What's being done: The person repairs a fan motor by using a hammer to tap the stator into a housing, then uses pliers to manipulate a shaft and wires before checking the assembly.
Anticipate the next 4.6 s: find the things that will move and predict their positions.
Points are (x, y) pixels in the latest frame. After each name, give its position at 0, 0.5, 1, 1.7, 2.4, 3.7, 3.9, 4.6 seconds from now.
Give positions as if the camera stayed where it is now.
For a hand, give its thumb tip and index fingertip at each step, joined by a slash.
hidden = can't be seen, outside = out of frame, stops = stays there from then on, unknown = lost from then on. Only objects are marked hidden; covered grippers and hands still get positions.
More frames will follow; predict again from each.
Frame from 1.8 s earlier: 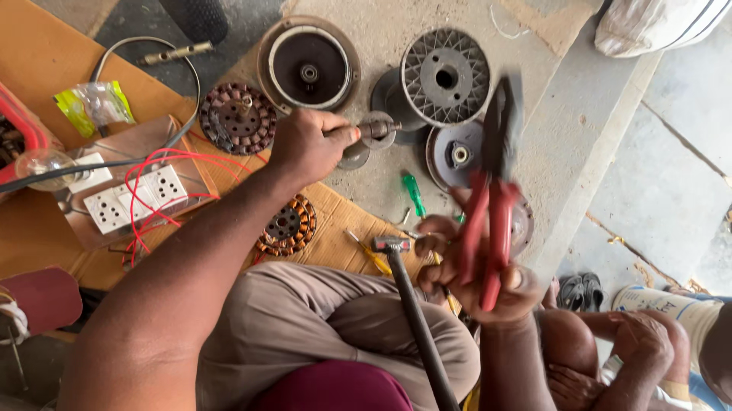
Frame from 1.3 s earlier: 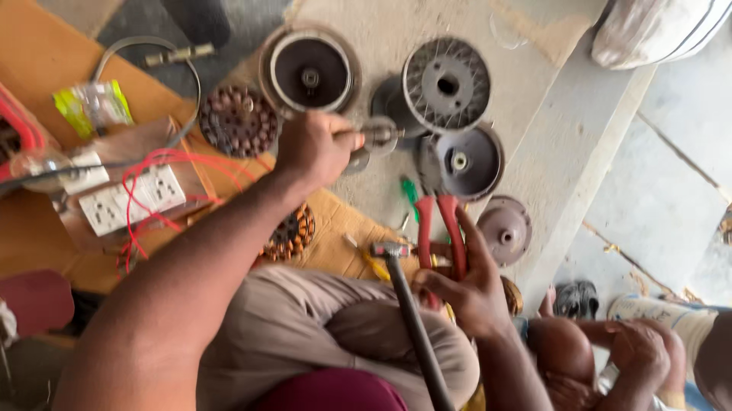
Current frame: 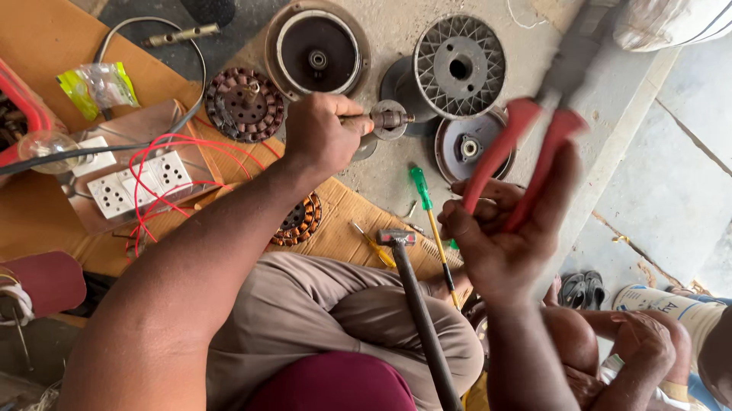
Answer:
red-handled pliers: (549, 111) (498, 127) (442, 142) (428, 146) (430, 147) (421, 158) (449, 134) (432, 147)
left hand: (370, 122)/(363, 110) (368, 125)/(361, 113) (367, 127)/(359, 114) (372, 126)/(363, 110) (370, 128)/(354, 136) (368, 118)/(350, 140) (367, 118)/(351, 139) (370, 124)/(363, 130)
right hand: (450, 219)/(534, 163) (451, 231)/(522, 148) (421, 236)/(463, 158) (411, 235)/(454, 159) (411, 240)/(449, 164) (416, 226)/(443, 167) (434, 233)/(472, 150) (425, 234)/(460, 156)

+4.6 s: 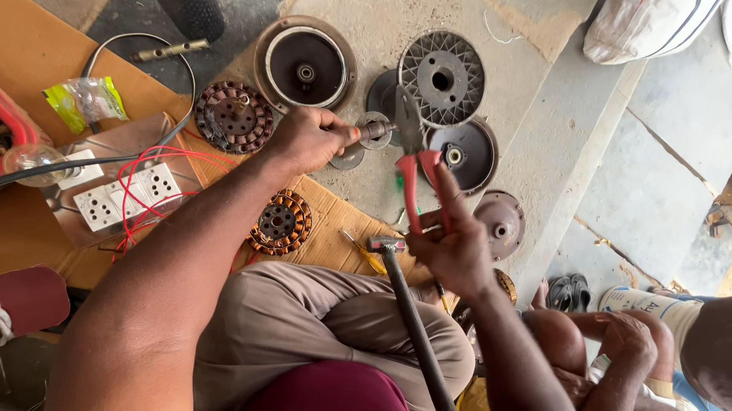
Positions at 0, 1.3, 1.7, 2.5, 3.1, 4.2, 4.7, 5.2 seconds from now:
red-handled pliers: (417, 158) (410, 169) (503, 149) (394, 170) (395, 168) (421, 190) (401, 167) (439, 161)
left hand: (359, 137)/(352, 143) (352, 130)/(341, 147) (352, 137)/(347, 136) (352, 131)/(340, 143) (351, 128)/(336, 144) (346, 136)/(340, 132) (348, 133)/(338, 128) (349, 133)/(332, 147)
right hand: (413, 241)/(444, 166) (402, 250)/(432, 171) (423, 219)/(490, 173) (397, 248)/(421, 175) (392, 246)/(419, 173) (413, 273)/(457, 199) (389, 237)/(418, 176) (411, 214)/(477, 166)

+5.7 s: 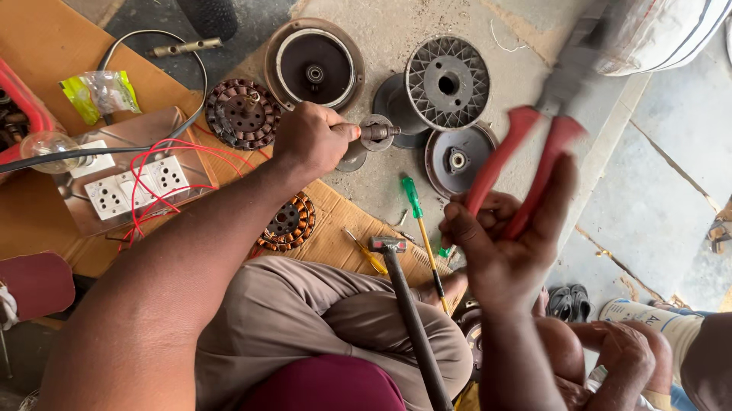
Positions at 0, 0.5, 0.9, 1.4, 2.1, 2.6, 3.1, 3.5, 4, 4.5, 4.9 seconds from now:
red-handled pliers: (547, 118) (495, 121) (410, 163) (430, 161) (397, 165) (528, 133) (416, 161) (434, 166) (505, 131) (434, 153) (396, 167)
left hand: (358, 129)/(349, 131) (358, 131)/(350, 130) (356, 131)/(350, 132) (362, 133)/(352, 129) (358, 129)/(346, 140) (353, 131)/(341, 145) (353, 131)/(342, 143) (359, 131)/(349, 136) (354, 131)/(342, 144) (357, 129)/(348, 141) (353, 131)/(344, 148)
right hand: (457, 226)/(532, 173) (449, 218)/(514, 144) (398, 236)/(428, 172) (398, 215)/(411, 198) (395, 216)/(419, 174) (443, 220)/(535, 174) (400, 239)/(440, 170) (400, 213)/(455, 172) (450, 225)/(529, 166) (416, 233)/(460, 164) (393, 229)/(425, 171)

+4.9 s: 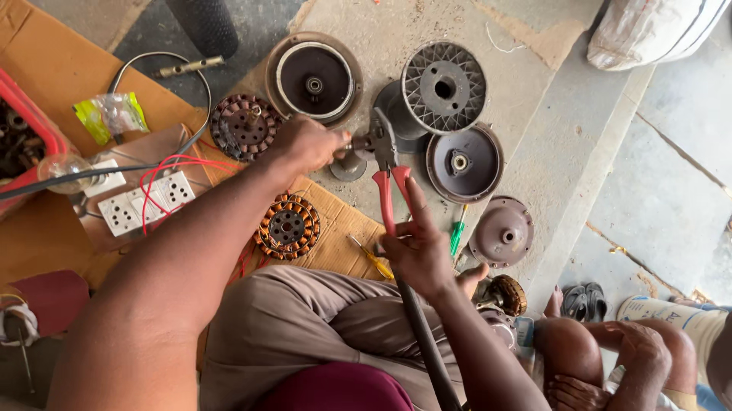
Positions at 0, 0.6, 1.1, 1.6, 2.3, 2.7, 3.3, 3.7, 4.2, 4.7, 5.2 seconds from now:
red-handled pliers: (391, 174) (471, 159) (439, 152) (405, 171) (411, 167) (431, 172) (474, 145) (438, 152) (400, 172) (393, 179) (504, 137)
left hand: (348, 140)/(340, 157) (351, 150)/(343, 156) (346, 146)/(337, 159) (348, 144)/(339, 162) (346, 149)/(335, 165) (350, 146)/(333, 159) (347, 149)/(334, 154) (350, 149)/(337, 155) (350, 157)/(338, 157) stops
right hand: (391, 235)/(420, 176) (405, 229)/(469, 183) (423, 239)/(464, 165) (395, 247)/(428, 177) (397, 246)/(434, 173) (397, 226)/(405, 200) (423, 228)/(500, 178) (417, 245)/(457, 169) (389, 253)/(422, 181) (390, 248)/(417, 182) (435, 230)/(517, 177)

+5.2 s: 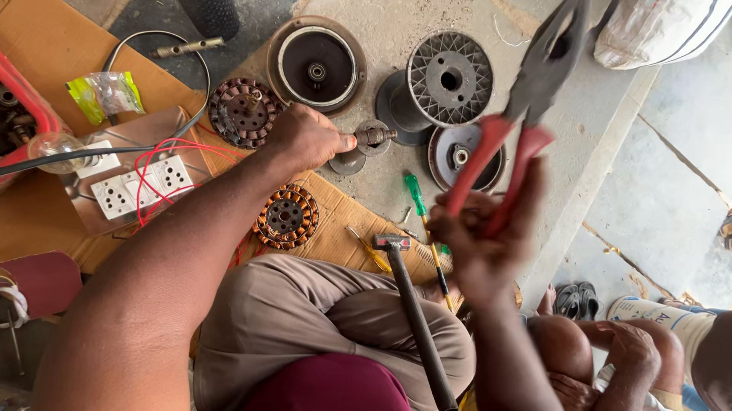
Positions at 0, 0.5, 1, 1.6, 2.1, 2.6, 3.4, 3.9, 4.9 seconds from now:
red-handled pliers: (516, 127) (422, 154) (426, 153) (427, 160) (421, 159) (409, 173) (439, 158) (415, 162) (466, 146)
right hand: (440, 220)/(527, 169) (409, 237)/(449, 168) (418, 234)/(460, 163) (419, 242)/(457, 177) (407, 241)/(443, 174) (401, 245)/(432, 177) (421, 236)/(464, 164) (402, 239)/(434, 169) (415, 207)/(475, 152)

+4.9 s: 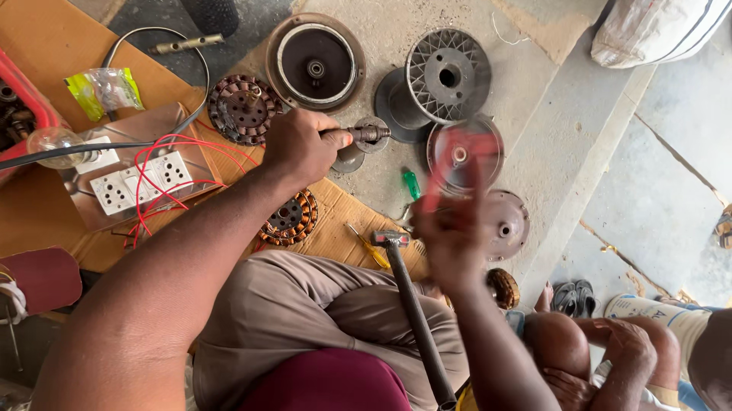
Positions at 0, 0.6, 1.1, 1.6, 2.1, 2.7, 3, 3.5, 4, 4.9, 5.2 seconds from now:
red-handled pliers: (467, 144) (497, 133) (499, 115) (430, 155) (416, 159) (417, 157) (524, 117) (466, 131) (427, 156) (475, 146) (425, 159)
right hand: (416, 204)/(476, 150) (435, 209)/(520, 157) (453, 214)/(531, 142) (420, 232)/(463, 162) (404, 234)/(442, 166) (402, 233)/(444, 163) (453, 211)/(546, 161) (431, 224)/(486, 152) (415, 238)/(455, 166) (417, 213)/(477, 163) (416, 238)/(453, 166)

